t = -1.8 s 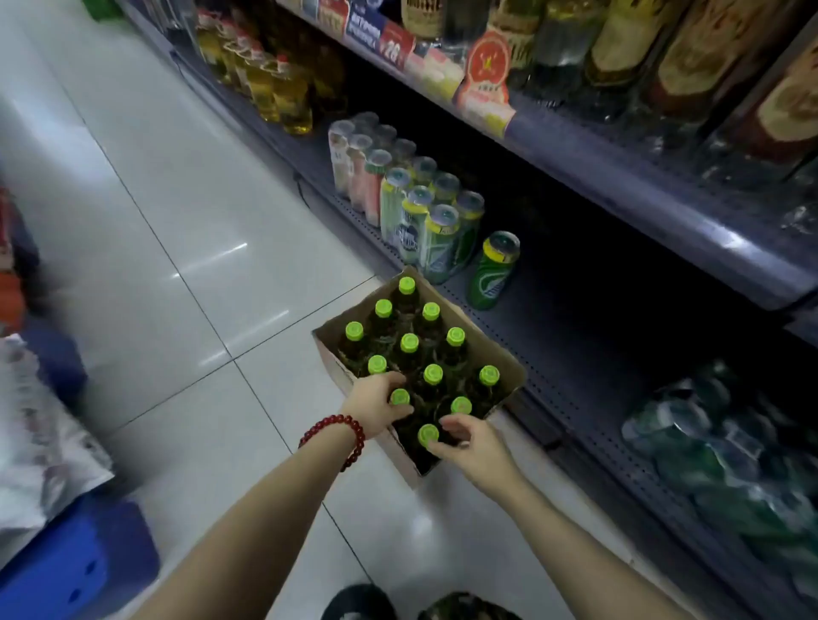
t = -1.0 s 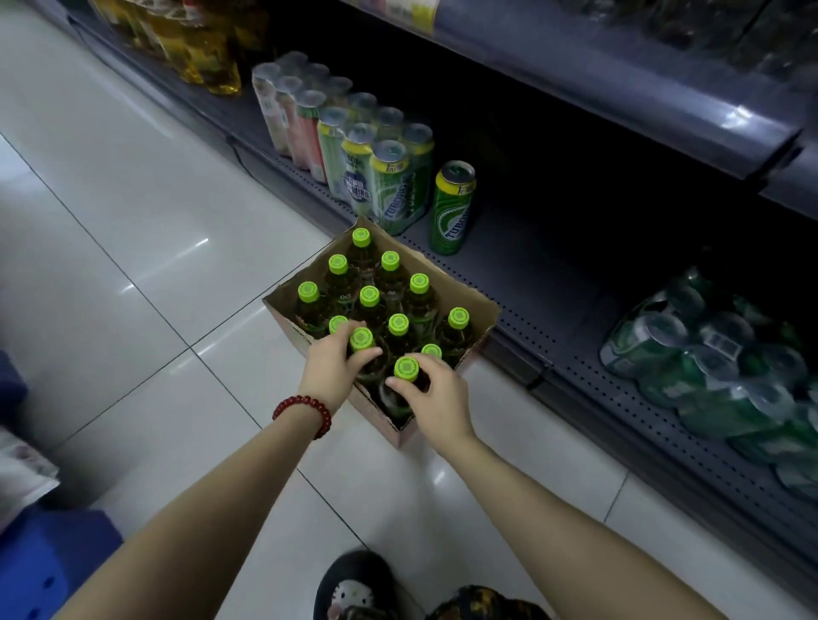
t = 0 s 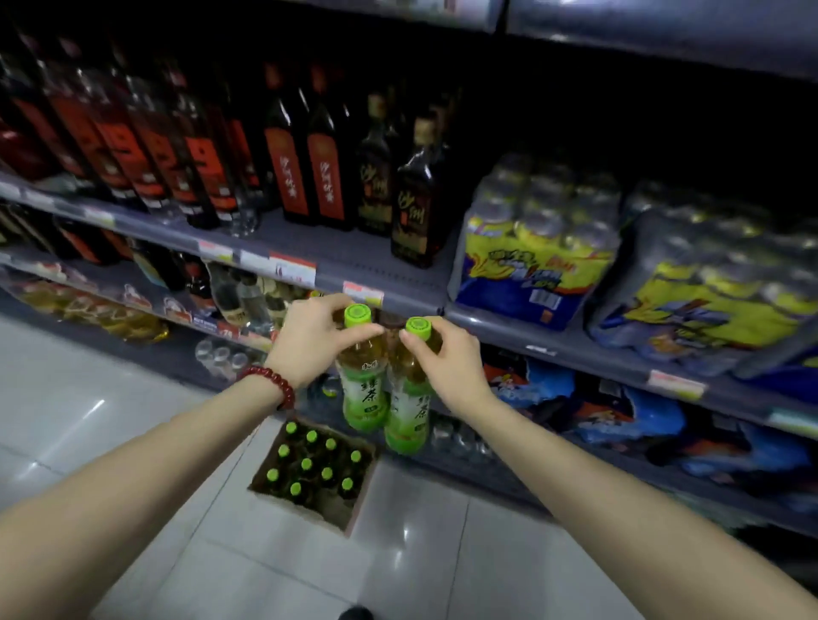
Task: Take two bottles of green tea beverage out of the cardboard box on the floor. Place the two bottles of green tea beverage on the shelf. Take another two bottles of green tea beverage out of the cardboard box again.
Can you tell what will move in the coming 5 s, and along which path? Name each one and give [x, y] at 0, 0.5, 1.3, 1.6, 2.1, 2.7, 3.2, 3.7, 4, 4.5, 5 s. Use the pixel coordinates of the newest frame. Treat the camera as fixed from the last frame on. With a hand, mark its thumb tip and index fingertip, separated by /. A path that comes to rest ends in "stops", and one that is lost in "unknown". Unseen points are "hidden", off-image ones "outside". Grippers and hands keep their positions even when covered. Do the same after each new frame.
green tea bottle: [363, 373] [505, 193] hidden outside outside outside outside outside stops
green tea bottle: [412, 389] [608, 221] hidden outside outside outside outside outside stops
left hand: [383, 323]/[363, 306] [617, 29]/[556, 75] unknown
right hand: [402, 328]/[406, 334] [645, 47]/[626, 85] unknown

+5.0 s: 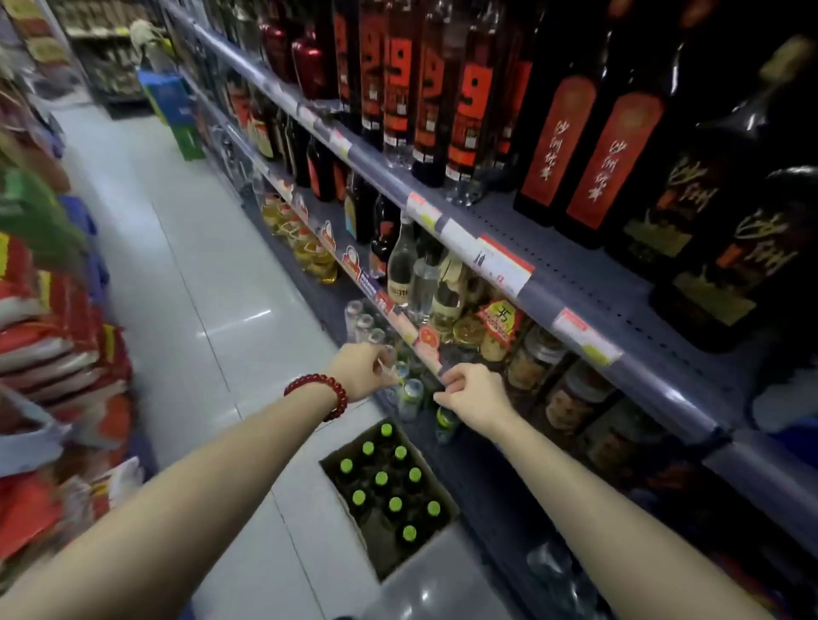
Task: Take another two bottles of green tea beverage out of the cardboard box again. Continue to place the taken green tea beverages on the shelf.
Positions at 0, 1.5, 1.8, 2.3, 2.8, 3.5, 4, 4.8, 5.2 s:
green tea bottle: [394, 514] [396, 514] [391, 508] [378, 467] [387, 358] hidden hidden hidden hidden
green tea bottle: [406, 542] [404, 542] [402, 538] [406, 488] [500, 349] hidden hidden hidden hidden
left hand: [398, 378]/[388, 369] [404, 509]/[401, 493] [401, 497]/[397, 480] [395, 445]/[393, 432] [445, 286]/[438, 271] unknown
right hand: [432, 395]/[442, 384] [400, 535]/[402, 524] [405, 517]/[409, 511] [414, 455]/[417, 453] [476, 277]/[474, 296] unknown

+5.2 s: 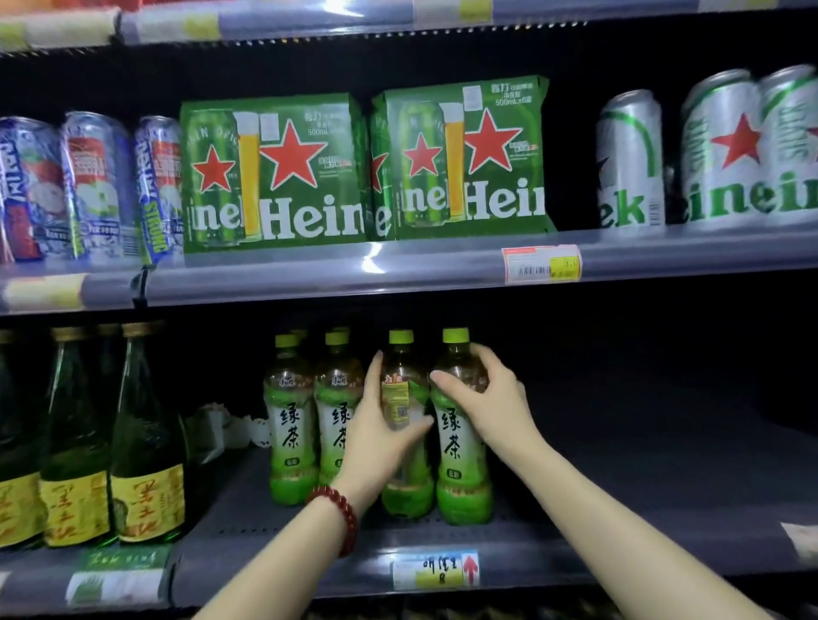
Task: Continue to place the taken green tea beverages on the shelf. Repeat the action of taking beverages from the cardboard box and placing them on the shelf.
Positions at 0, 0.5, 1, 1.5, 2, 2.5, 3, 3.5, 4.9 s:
green tea bottle: [405, 427] [399, 422] [395, 415] [391, 421] [374, 431] stops
green tea bottle: [461, 428] [454, 421] [446, 415] [447, 418] [443, 424] stops
left hand: [437, 415]/[390, 354] [419, 454]/[395, 432] [412, 445]/[384, 424] [398, 448]/[382, 457] [217, 529]/[195, 508] outside outside outside outside
right hand: [433, 373]/[450, 344] [454, 465]/[461, 427] [450, 461]/[459, 425] [454, 463]/[465, 436] [234, 525]/[247, 493] outside outside outside outside

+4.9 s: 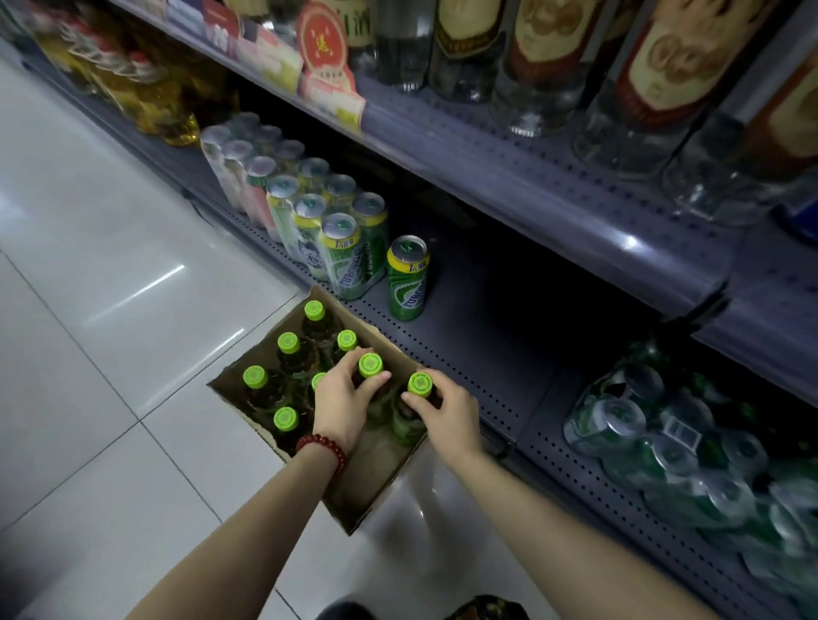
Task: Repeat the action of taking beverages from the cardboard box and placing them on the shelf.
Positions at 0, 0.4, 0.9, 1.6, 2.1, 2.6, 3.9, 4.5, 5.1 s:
green tea bottle: [374, 390] [352, 245] hidden hidden hidden hidden hidden hidden hidden
green tea bottle: [410, 409] [454, 336] hidden hidden hidden hidden hidden hidden hidden
left hand: [388, 372]/[373, 351] [394, 246]/[367, 232] unknown
right hand: [402, 394]/[410, 375] [432, 300]/[441, 274] unknown

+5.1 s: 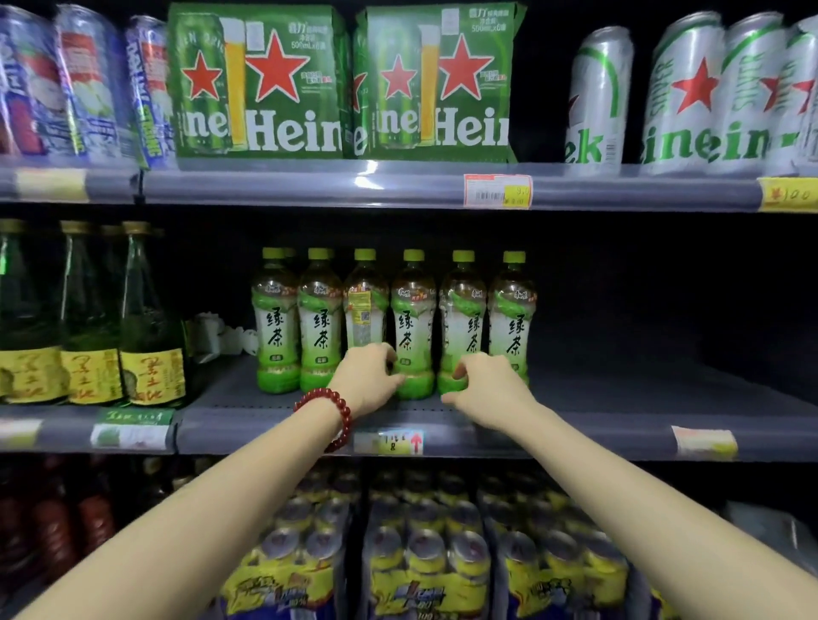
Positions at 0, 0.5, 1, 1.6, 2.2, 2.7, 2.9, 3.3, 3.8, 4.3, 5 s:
green tea bottle: hidden hidden outside outside outside outside outside outside outside outside [48, 550]
left hand: [405, 370]/[393, 354] [143, 444]/[133, 427] outside outside outside outside outside outside outside outside outside/[1, 457]
right hand: [442, 392]/[456, 377] [175, 445]/[193, 417] outside/[39, 603] outside outside outside outside outside outside outside [28, 446]/[82, 466]

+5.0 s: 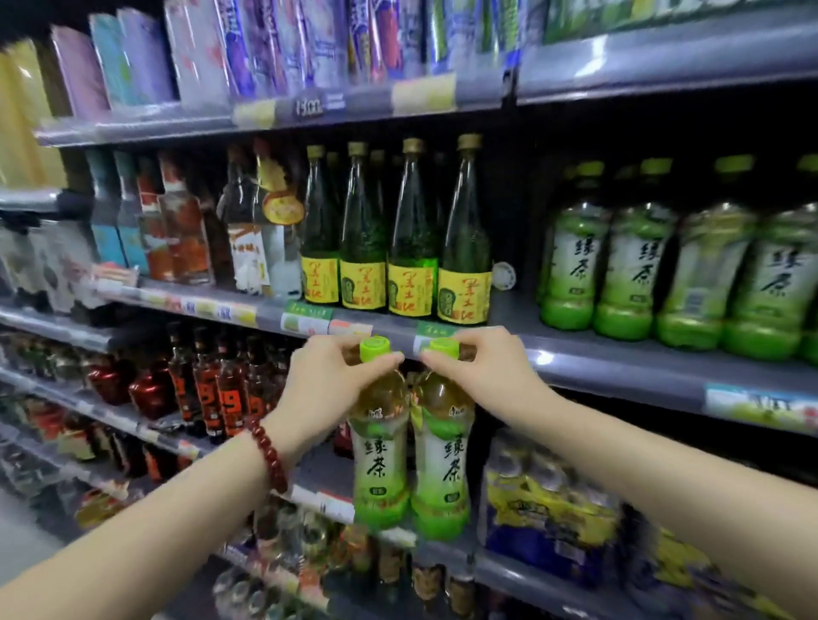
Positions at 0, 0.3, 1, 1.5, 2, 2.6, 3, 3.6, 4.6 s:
green tea bottle: [378, 436] [480, 389] [623, 248] [598, 251] [591, 251] [574, 257] [563, 260] stops
green tea bottle: [442, 441] [551, 387] [683, 260] [662, 262] [659, 261] [644, 266] [625, 264] stops
left hand: [403, 352]/[395, 354] [518, 284]/[502, 293] [671, 153]/[664, 155] [633, 151]/[617, 148] [622, 260]/[586, 138] [589, 305]/[572, 269] [581, 304]/[559, 270] [585, 309]/[557, 290] [385, 428]/[370, 414]
right hand: [420, 349]/[446, 373] [530, 271]/[551, 300] [700, 132]/[694, 160] [669, 136]/[669, 152] [632, 247]/[687, 145] [623, 294]/[667, 234] [608, 287]/[662, 237] [604, 291]/[643, 309] [419, 432]/[423, 422]

